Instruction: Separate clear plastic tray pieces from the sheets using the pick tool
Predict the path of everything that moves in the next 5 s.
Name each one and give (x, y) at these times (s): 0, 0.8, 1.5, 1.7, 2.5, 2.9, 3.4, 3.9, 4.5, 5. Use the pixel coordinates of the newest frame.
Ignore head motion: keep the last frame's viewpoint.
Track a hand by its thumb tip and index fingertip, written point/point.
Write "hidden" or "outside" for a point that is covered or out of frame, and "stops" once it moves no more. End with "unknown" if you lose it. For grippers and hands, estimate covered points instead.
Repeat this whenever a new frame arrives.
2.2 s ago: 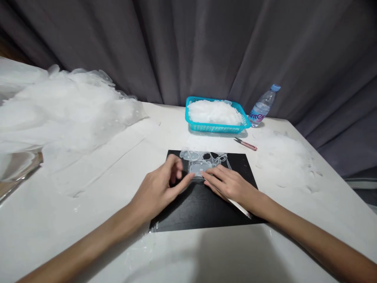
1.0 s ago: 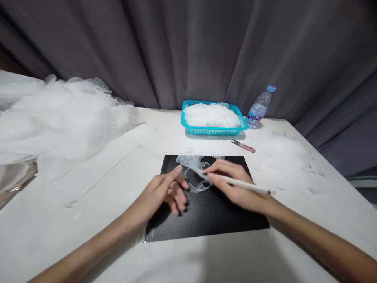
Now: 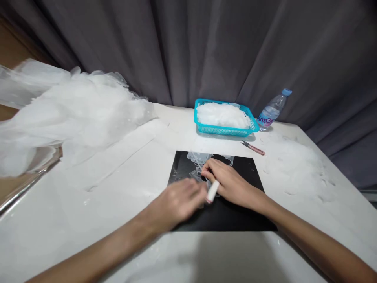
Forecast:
white pick tool: (213, 190) (224, 190) (227, 193) (225, 192) (219, 196) (215, 199) (212, 205) (217, 198) (215, 202) (219, 202)
clear plastic tray piece: (197, 181) (197, 176) (200, 179) (198, 178) (193, 184) (189, 185) (189, 181) (197, 178) (195, 179) (196, 181)
left hand: (205, 198)/(208, 204) (200, 170)/(193, 171) (203, 180)/(204, 179) (202, 179)/(203, 178) (202, 183)/(203, 182) (200, 185)/(202, 182) (199, 180)/(199, 179) (200, 178)/(201, 178) (196, 177)/(202, 176) (199, 181)/(199, 177)
right hand: (203, 171)/(206, 177) (208, 179)/(212, 178) (209, 181)/(208, 174) (211, 181)/(211, 179) (208, 183)/(208, 184) (204, 183)/(203, 184) (205, 182)/(203, 184) (210, 176)/(209, 179) (202, 185)/(203, 182) (210, 178)/(207, 179)

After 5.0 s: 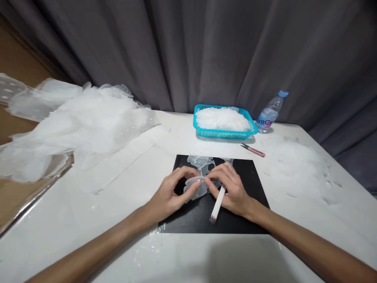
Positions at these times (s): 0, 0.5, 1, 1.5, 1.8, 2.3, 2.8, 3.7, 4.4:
white pick tool: (218, 204) (221, 205) (214, 199) (218, 201) (221, 196) (221, 172) (222, 172) (224, 169) (229, 166)
clear plastic sheet remnant: (206, 165) (207, 165) (206, 164) (206, 165) (206, 165) (209, 170) (210, 169) (210, 171) (216, 165)
clear plastic tray piece: (196, 183) (198, 180) (193, 183) (196, 184) (200, 184) (194, 175) (190, 175) (191, 181) (190, 179)
left hand: (199, 183)/(199, 179) (197, 182)/(202, 183) (199, 182)/(198, 176) (197, 181)/(196, 185) (198, 180)/(199, 185) (193, 166)/(190, 172) (191, 164)/(190, 170) (193, 169)/(192, 173) (192, 168)/(192, 171)
right hand: (209, 180)/(206, 181) (210, 180)/(207, 180) (204, 182)/(204, 184) (207, 180)/(206, 179) (210, 175)/(211, 178) (210, 167)/(218, 152) (218, 160)/(218, 163) (216, 160)/(224, 151) (226, 155)/(224, 156)

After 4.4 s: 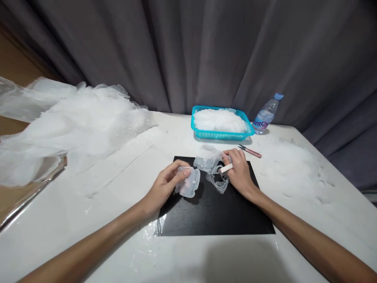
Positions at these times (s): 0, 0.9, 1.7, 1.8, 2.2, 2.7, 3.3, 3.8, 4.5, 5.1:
white pick tool: (227, 167) (313, 138) (222, 169) (223, 170) (223, 169) (223, 169) (228, 174) (240, 163) (232, 159) (231, 176)
clear plastic sheet of trays: hidden hidden hidden hidden hidden (134, 147) (171, 190) (211, 173) (202, 200) (204, 199)
left hand: (190, 170)/(190, 174) (190, 169)/(189, 173) (181, 112)/(177, 108) (159, 121)/(153, 113) (118, 126)/(110, 116) (142, 145)/(144, 139) (203, 185)/(213, 167) (213, 139)/(212, 149) (202, 154)/(193, 156) (201, 178)/(195, 150)
right hand: (223, 157)/(221, 158) (303, 143)/(306, 140) (223, 156)/(224, 162) (223, 156)/(224, 161) (222, 158)/(222, 162) (222, 158)/(222, 162) (217, 164)/(218, 164) (221, 170)/(217, 149) (230, 163)/(233, 163) (234, 276)/(232, 280)

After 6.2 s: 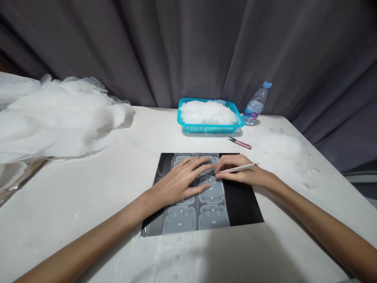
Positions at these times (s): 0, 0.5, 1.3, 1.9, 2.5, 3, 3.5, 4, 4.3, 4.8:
white pick tool: (237, 168) (238, 175) (236, 179) (242, 174) (238, 187) (234, 183) (232, 177) (239, 180) (231, 170) (226, 175)
left hand: (209, 187)/(212, 167) (210, 187)/(210, 166) (211, 188)/(210, 166) (211, 187)/(211, 167) (211, 187)/(210, 166) (212, 186)/(206, 151) (212, 187)/(205, 151) (213, 186)/(206, 152) (214, 185)/(206, 151) (213, 168)/(203, 154)
right hand: (217, 176)/(218, 176) (219, 178)/(218, 178) (218, 178)/(216, 181) (223, 176)/(221, 178) (219, 179)/(217, 180) (216, 174)/(211, 173) (216, 174)/(211, 173) (223, 162)/(218, 165) (222, 163)/(222, 159) (217, 173)/(218, 163)

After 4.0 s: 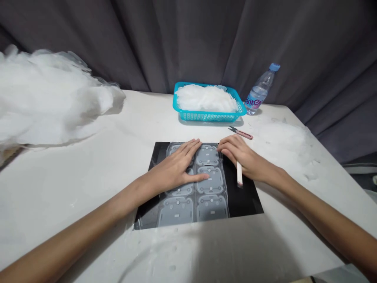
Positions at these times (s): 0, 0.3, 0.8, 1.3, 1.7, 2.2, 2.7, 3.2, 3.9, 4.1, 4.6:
white pick tool: (239, 171) (230, 161) (225, 167) (233, 167) (233, 169) (217, 177) (231, 172) (224, 166) (218, 161) (208, 162) (206, 165)
left hand: (210, 178)/(204, 142) (211, 176)/(204, 141) (211, 159)/(201, 144) (206, 162)/(205, 156) (211, 162)/(206, 162) (211, 170)/(204, 168) (209, 166)/(206, 163) (199, 160)/(193, 143) (180, 176)/(183, 159) stops
right hand: (222, 152)/(216, 156) (220, 153)/(220, 150) (215, 164)/(216, 154) (213, 163)/(212, 162) (213, 161)/(215, 165) (214, 161)/(215, 165) (212, 166)/(216, 167) (219, 158)/(219, 161) (199, 154)/(195, 161) (187, 166)/(187, 167) (188, 168)/(186, 170)

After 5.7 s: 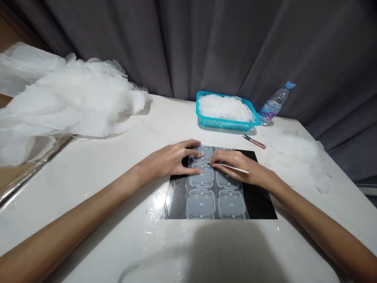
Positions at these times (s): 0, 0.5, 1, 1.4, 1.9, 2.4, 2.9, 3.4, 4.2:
white pick tool: (230, 167) (230, 166) (229, 179) (232, 181) (246, 141) (238, 167) (267, 156) (231, 157) (224, 151)
clear plastic tray piece: hidden hidden hidden (201, 153) (212, 139) (201, 159) (203, 161) (202, 158) (206, 171)
left hand: (202, 173)/(202, 157) (203, 173)/(201, 157) (202, 169)/(199, 145) (204, 164)/(191, 170) (200, 162)/(190, 163) (201, 151)/(205, 160) (203, 155)/(208, 161) (201, 152)/(204, 157) (217, 169)/(212, 173)
right hand: (215, 165)/(213, 169) (215, 166)/(212, 168) (207, 167)/(200, 162) (209, 166)/(201, 163) (226, 134)/(220, 139) (214, 171)/(204, 166) (242, 145)/(230, 166) (225, 155)/(214, 147) (219, 155)/(216, 154)

